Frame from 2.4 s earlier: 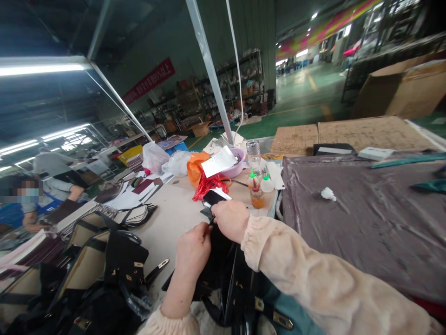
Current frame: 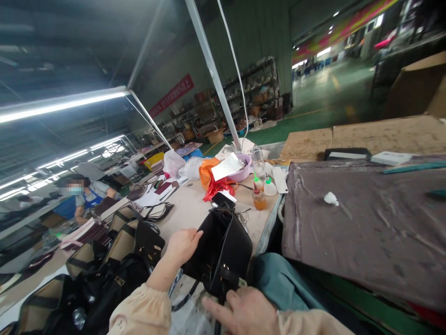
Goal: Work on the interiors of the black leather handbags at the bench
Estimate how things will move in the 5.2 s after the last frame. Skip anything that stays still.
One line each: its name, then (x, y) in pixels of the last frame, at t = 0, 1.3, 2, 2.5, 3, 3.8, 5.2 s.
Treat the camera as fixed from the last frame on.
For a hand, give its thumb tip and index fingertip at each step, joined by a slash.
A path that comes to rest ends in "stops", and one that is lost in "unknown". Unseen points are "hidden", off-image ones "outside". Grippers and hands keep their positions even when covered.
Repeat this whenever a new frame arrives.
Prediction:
black leather handbag: (222, 249) (205, 271) (207, 261) stops
left hand: (201, 231)/(194, 243) (200, 250)/(202, 242) (204, 232)/(203, 235) (204, 228)/(202, 234) stops
right hand: (219, 330)/(205, 300) (237, 241)/(224, 225) (220, 231)/(217, 223) (221, 226)/(220, 227) (222, 226)/(221, 226) (215, 236)/(213, 221) (215, 228)/(221, 231)

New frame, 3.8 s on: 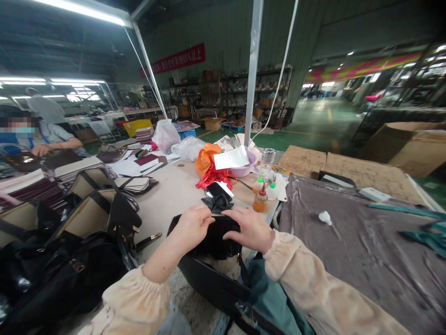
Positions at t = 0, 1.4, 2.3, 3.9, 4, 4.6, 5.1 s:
black leather handbag: (213, 259) (212, 262) (213, 259) (211, 257) (212, 250) (210, 240) (216, 246)
right hand: (225, 233)/(223, 215) (227, 224)/(232, 228) (230, 227)/(231, 224) (229, 223)/(234, 230) (231, 223)/(229, 228) unknown

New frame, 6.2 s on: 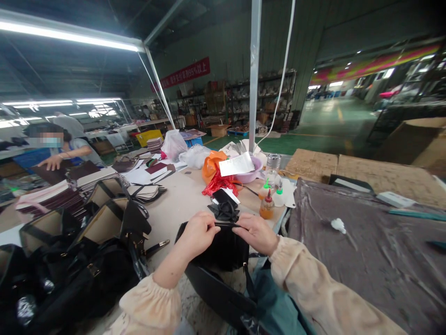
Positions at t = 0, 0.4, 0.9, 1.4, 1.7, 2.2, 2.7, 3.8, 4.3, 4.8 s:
left hand: (219, 228)/(214, 234) (219, 226)/(214, 232) (218, 226)/(213, 232) (217, 224)/(213, 231) (218, 224)/(213, 231) (219, 225)/(213, 232) (218, 225)/(212, 231) (210, 224)/(205, 231) stops
right hand: (235, 229)/(237, 234) (234, 229)/(237, 234) (234, 230)/(237, 236) (226, 232)/(227, 226) (226, 228)/(228, 228) (226, 229)/(229, 229) (227, 227)/(228, 229) (227, 226)/(230, 228) (228, 226)/(231, 228) (224, 230)/(228, 227)

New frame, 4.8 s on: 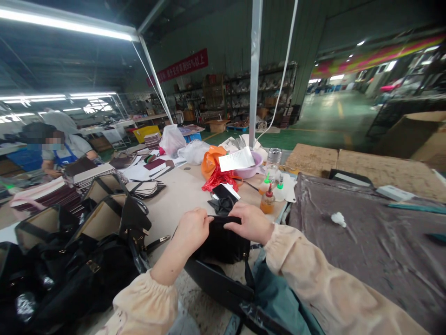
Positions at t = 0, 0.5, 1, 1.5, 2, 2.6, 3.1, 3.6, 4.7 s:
black leather handbag: (219, 261) (214, 258) (214, 258) (213, 259) (213, 260) (213, 259) (206, 240) (209, 255) (213, 259)
left hand: (210, 216)/(207, 223) (207, 221)/(199, 228) (204, 215)/(199, 221) (203, 215)/(198, 222) (203, 216)/(198, 223) (201, 216)/(198, 222) (200, 219)/(198, 221) (201, 226)/(198, 229) (193, 218)/(191, 223)
right hand: (225, 225)/(228, 222) (219, 218)/(226, 220) (219, 216)/(227, 220) (219, 219)/(226, 222) (219, 218)/(226, 221) (219, 219)/(227, 224) (207, 217)/(211, 223) (207, 219)/(214, 221) (206, 221)/(214, 222)

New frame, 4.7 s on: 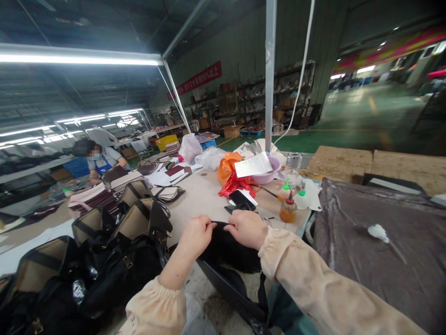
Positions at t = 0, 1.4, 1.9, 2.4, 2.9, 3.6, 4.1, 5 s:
black leather handbag: (233, 266) (230, 270) (230, 268) (247, 279) (247, 282) (245, 282) (243, 287) (237, 283)
left hand: (213, 223)/(211, 229) (212, 222)/(210, 228) (209, 237)/(207, 215) (224, 233)/(223, 230) (227, 227)/(222, 232) (227, 225)/(223, 231) (226, 225)/(222, 230) (216, 239)/(218, 229)
right hand: (225, 227)/(233, 228) (220, 227)/(226, 228) (222, 229)/(228, 228) (240, 230)/(244, 236) (238, 232)/(244, 239) (235, 234)/(242, 241) (233, 235)/(241, 242) (227, 226)/(233, 231)

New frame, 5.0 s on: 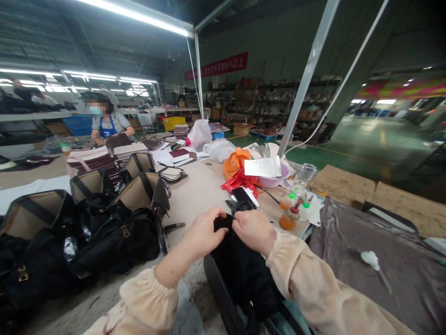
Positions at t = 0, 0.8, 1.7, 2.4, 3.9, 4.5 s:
black leather handbag: (238, 275) (225, 265) (240, 267) (237, 266) stops
left hand: (224, 228)/(227, 219) (219, 220)/(227, 214) (229, 220)/(226, 219) (228, 211)/(221, 216) stops
right hand: (236, 218)/(239, 225) (239, 217)/(239, 222) (245, 215)/(247, 222) (238, 217)/(241, 223) (236, 210)/(240, 215) (235, 210)/(238, 212)

